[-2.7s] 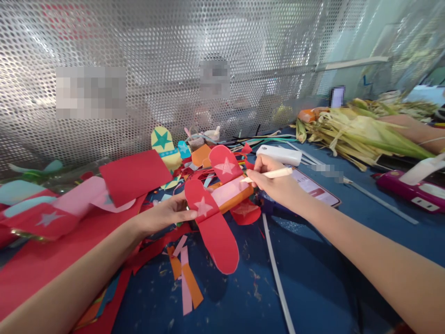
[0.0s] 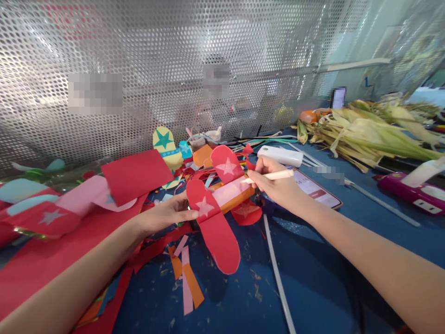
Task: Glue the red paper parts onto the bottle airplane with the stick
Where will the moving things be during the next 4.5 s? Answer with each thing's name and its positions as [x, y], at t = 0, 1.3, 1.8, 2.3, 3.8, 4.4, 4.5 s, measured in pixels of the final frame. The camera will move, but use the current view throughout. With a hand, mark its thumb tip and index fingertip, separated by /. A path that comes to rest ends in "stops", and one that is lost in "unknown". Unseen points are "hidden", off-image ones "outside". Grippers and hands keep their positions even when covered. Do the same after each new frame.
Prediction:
right hand: [249, 175]/[260, 178] [251, 176]/[262, 179] [252, 175]/[262, 178] [253, 164]/[266, 173] [247, 172]/[258, 179] [249, 174]/[259, 180] [250, 175]/[259, 180]

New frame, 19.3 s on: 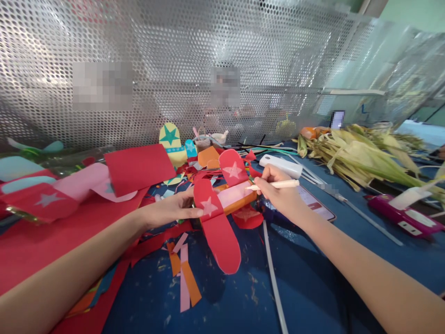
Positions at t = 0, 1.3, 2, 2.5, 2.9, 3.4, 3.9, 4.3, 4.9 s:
cream pen-like stick: [273, 186] [271, 187] [271, 187] [271, 187] [271, 187] [271, 187] [287, 177] [274, 187] [271, 188]
right hand: [254, 179]/[265, 186] [252, 182]/[263, 187] [252, 181]/[263, 187] [251, 182]/[262, 188] [252, 179]/[263, 187] [252, 180]/[262, 187] [274, 160]/[278, 177] [256, 178]/[264, 185] [254, 184]/[264, 189]

